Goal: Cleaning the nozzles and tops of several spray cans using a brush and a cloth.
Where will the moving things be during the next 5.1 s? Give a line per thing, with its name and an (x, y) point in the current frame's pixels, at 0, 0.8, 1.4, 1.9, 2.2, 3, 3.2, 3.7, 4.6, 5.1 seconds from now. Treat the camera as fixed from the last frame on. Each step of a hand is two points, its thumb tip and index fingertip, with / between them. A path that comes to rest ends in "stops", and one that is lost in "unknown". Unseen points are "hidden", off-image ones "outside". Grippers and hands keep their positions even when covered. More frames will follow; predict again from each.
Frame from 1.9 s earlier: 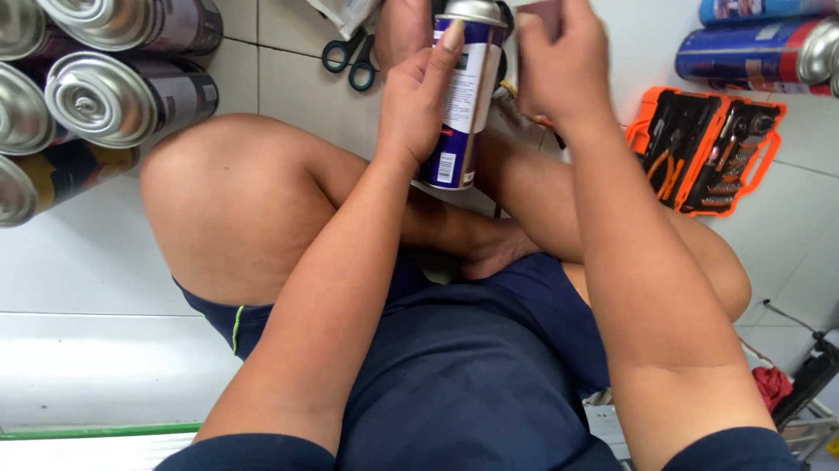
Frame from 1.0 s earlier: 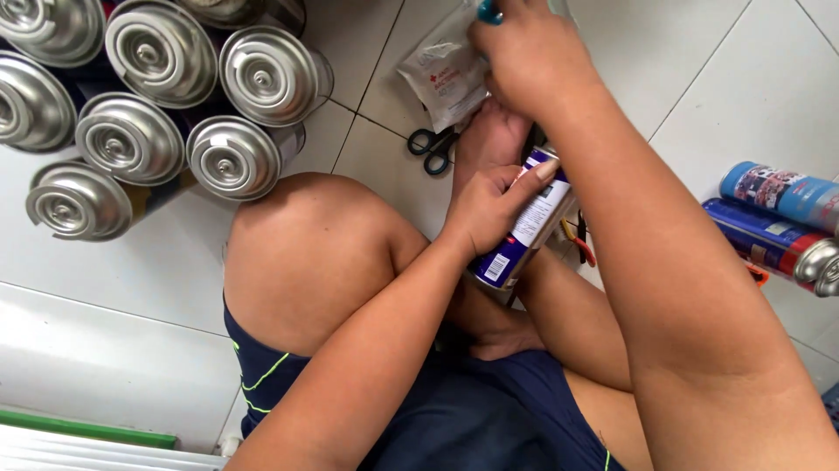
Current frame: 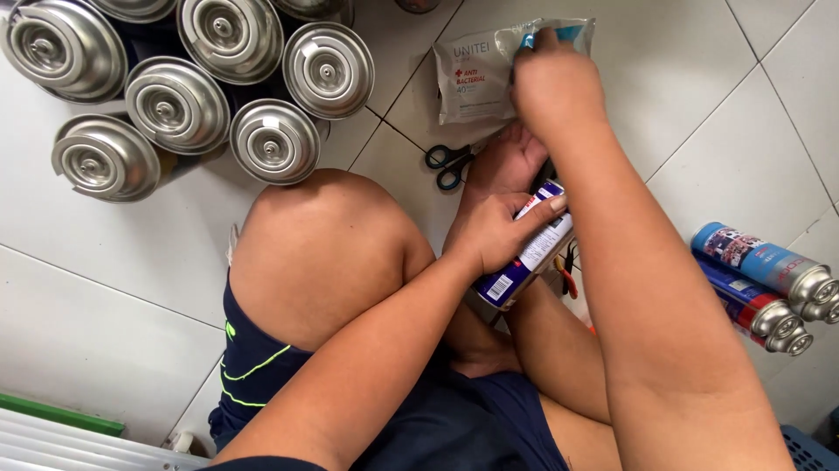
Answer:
purple and white spray can: (530, 243) (536, 241) (535, 243) (533, 243) (541, 239) (536, 241) (550, 229) (552, 225) (549, 226) (538, 240)
white wet wipe: hidden hidden hidden hidden (529, 80) (694, 308) (515, 288) (515, 275) (557, 239) (549, 335)
left hand: (561, 196)/(545, 232) (558, 197)/(551, 221) (557, 197)/(552, 226) (560, 197)/(553, 228) (561, 195)/(552, 226) (559, 196)/(559, 217) (556, 199)/(549, 172) (557, 193)/(546, 223) (558, 196)/(524, 226) (554, 194)/(551, 215)
right hand: (525, 83)/(533, 71) (537, 88)/(543, 73) (527, 94)/(520, 80) (530, 86)/(542, 70) (553, 81)/(558, 86) (723, 377)/(747, 400) (482, 360)/(486, 359) (453, 331)/(516, 278) (487, 282)/(547, 254) (594, 355)/(580, 321)

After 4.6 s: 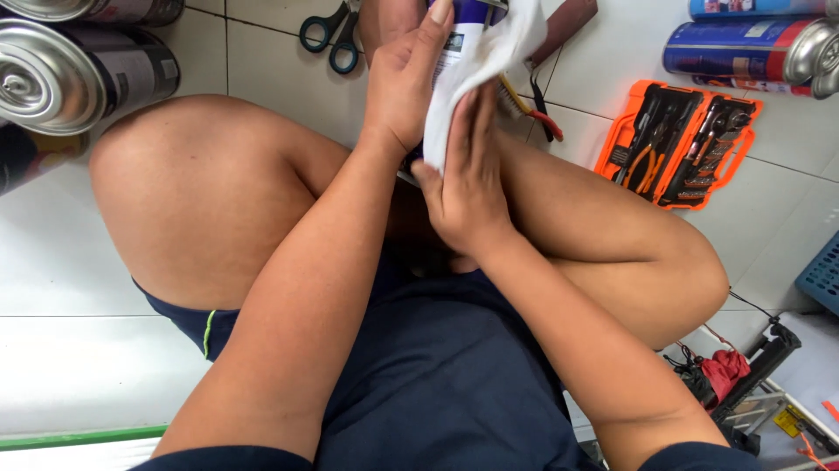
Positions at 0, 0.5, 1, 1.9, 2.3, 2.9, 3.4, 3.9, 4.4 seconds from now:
purple and white spray can: (455, 59) (454, 85) (453, 84) (453, 67) (447, 82) (454, 71) (443, 97) (449, 75) (438, 104)
white wet wipe: (475, 72) (517, 192) (511, 135) (435, 152) (455, 82) (437, 143) (448, 52) (426, 169) (436, 43)
left hand: (444, 11)/(429, 75) (436, 10)/(462, 47) (431, 5)/(445, 54) (433, 11)/(442, 64) (439, 5)/(438, 70) (429, 7)/(446, 46) (427, 1)/(428, 66) (429, 12)/(430, 63) (416, 30)/(420, 61)
right hand: (420, 162)/(470, 97) (571, 193)/(549, 162) (501, 228)/(499, 194) (463, 119)/(475, 126) (485, 40)/(494, 52) (467, 98)/(475, 109) outside/(486, 8) (443, 154)/(461, 158) outside

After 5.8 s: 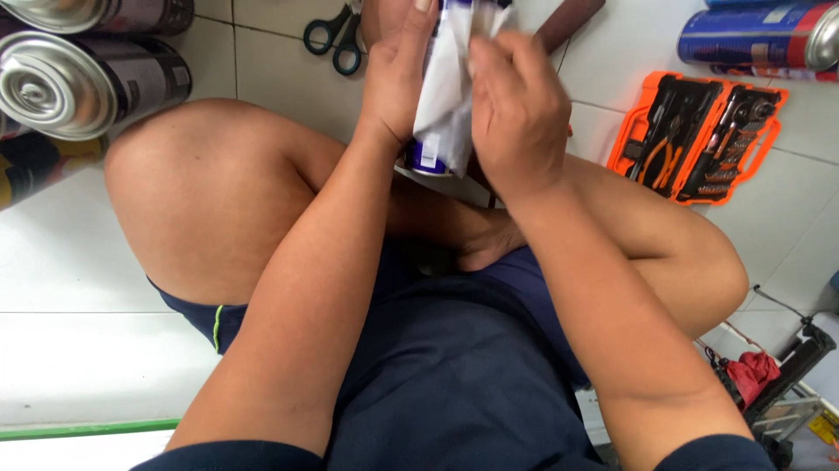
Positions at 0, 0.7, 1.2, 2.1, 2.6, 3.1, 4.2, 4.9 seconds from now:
purple and white spray can: (440, 89) (444, 86) (457, 58) (447, 74) (449, 77) (456, 75) (441, 73) (459, 73)
white wet wipe: (450, 85) (445, 78) (437, 132) (441, 101) (444, 99) (494, 168) (488, 8) (484, 91)
left hand: (429, 3)/(426, 61) outside/(427, 67) outside/(431, 59) outside/(434, 59) (433, 1)/(440, 54) (437, 2)/(464, 41) (433, 2)/(454, 40) (441, 1)/(455, 5)
right hand: (488, 59)/(476, 52) (483, 56)/(474, 55) (474, 116)/(458, 104) (478, 86)/(467, 67) (476, 93)/(466, 83) (529, 157)/(524, 144) (410, 116)/(475, 35) (442, 182)/(473, 119)

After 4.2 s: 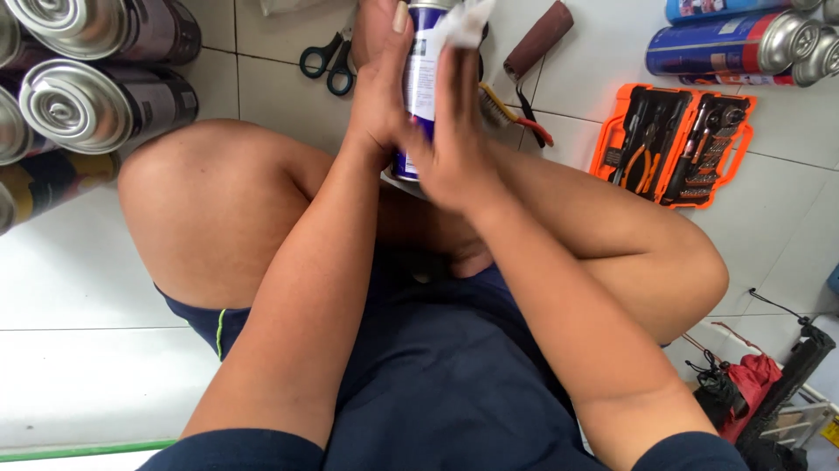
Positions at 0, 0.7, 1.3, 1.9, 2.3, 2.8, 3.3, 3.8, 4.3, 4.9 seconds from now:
purple and white spray can: (423, 85) (438, 84) (432, 104) (418, 139) (391, 139) (359, 92) (447, 62) (493, 76) (497, 81) (498, 93)
white wet wipe: (463, 26) (413, 146) (365, 258) (569, 429) (549, 379) (576, 178) (576, 95) (596, 49) stops
yellow and red wire brush: (511, 114) (511, 114) (511, 114) (511, 114) (511, 114) (511, 114) (511, 114) (520, 107) (540, 59) (498, 26)
left hand: (412, 21)/(435, 56) (418, 19)/(433, 25) (425, 67)/(466, 93) (368, 66)/(413, 93) (311, 85)/(391, 89) (264, 38)/(324, 10) (462, 67)/(401, 7) (496, 113)/(480, 32) (505, 105)/(481, 41) (493, 111)/(467, 41)
right hand: (396, 123)/(452, 50) (427, 182)/(453, 123) (395, 239)/(416, 153) (553, 218)/(557, 204) (401, 263)/(436, 199) (543, 140)/(549, 128) (540, 101)/(555, 86) (510, 116)/(518, 98) (527, 99)/(542, 87) (494, 20)/(511, 33)

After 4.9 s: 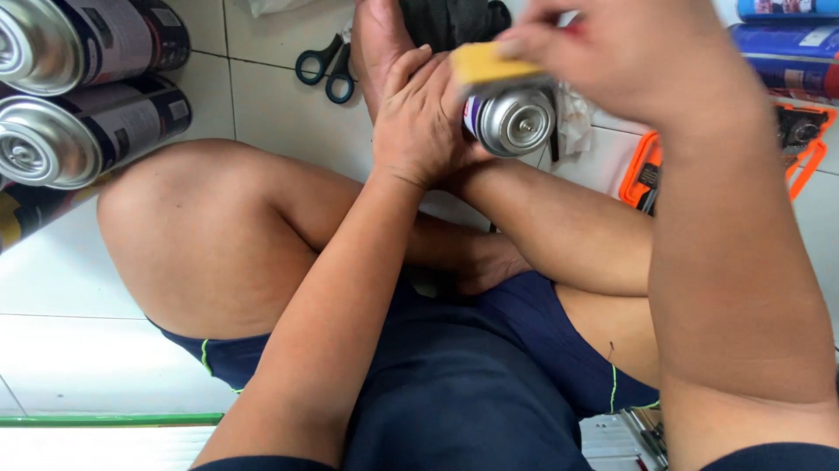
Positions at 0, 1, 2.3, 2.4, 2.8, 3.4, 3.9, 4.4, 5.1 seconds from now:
white wet wipe: (573, 124) (573, 124) (578, 83) (604, 100) (631, 258) (463, 287) (489, 307) (522, 282) (564, 245)
yellow and red wire brush: (501, 63) (475, 73) (559, 174) stops
black curved tweezers: (554, 141) (554, 141) (554, 141) (554, 141) (554, 141) (554, 141) (577, 128) (549, 224) (569, 193)
left hand: (504, 135)/(479, 54) (502, 135)/(478, 69) (508, 138)/(490, 62) (501, 142)/(490, 62) (468, 175)/(457, 71) (454, 217)/(448, 199) (478, 221)/(478, 211) (495, 200)/(498, 170) (500, 201)/(518, 173)
right hand: (505, 42)/(527, 53) (468, 56)/(527, 56) (571, 87)/(578, 97) (604, 91)/(608, 101) (619, 214)/(630, 209) (574, 100)/(572, 109) (576, 109)/(580, 105) (545, 223)/(540, 220) (559, 177)/(558, 175)

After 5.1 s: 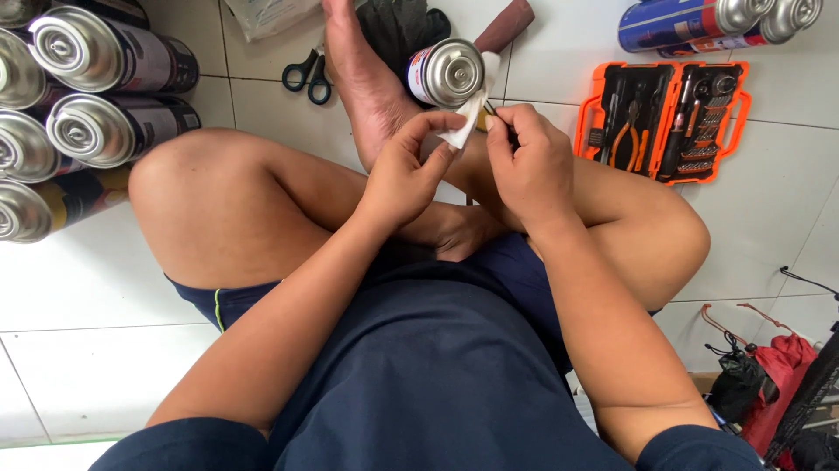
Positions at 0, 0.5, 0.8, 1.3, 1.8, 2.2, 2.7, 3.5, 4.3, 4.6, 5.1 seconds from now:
white wet wipe: (469, 111) (462, 107) (475, 88) (457, 122) (448, 128) (458, 120) (473, 73) (473, 66) (478, 62) (477, 69) (464, 34)
black curved tweezers: (498, 119) (489, 114) (485, 114) (481, 121) (477, 128) (493, 112) (494, 106) (500, 106) (494, 100) (490, 93) (473, 47)
left hand: (452, 146)/(462, 120) (429, 142)/(417, 98) (410, 128)/(458, 46) (423, 113)/(447, 56) (417, 118)/(446, 47) (440, 114)/(443, 43) (464, 116)/(442, 45) (464, 101)/(446, 47) (466, 100)/(445, 47) (466, 106)/(444, 46) (450, 120)/(435, 34)
right hand: (496, 118)/(496, 120) (493, 117)/(502, 130) (493, 120)/(506, 133) (465, 135)/(474, 141) (474, 126)/(484, 136) (492, 112)/(504, 124) (499, 109)/(507, 117) (511, 113)/(515, 127) (501, 109)/(508, 120) (500, 102)/(508, 113) (493, 53)/(508, 56)

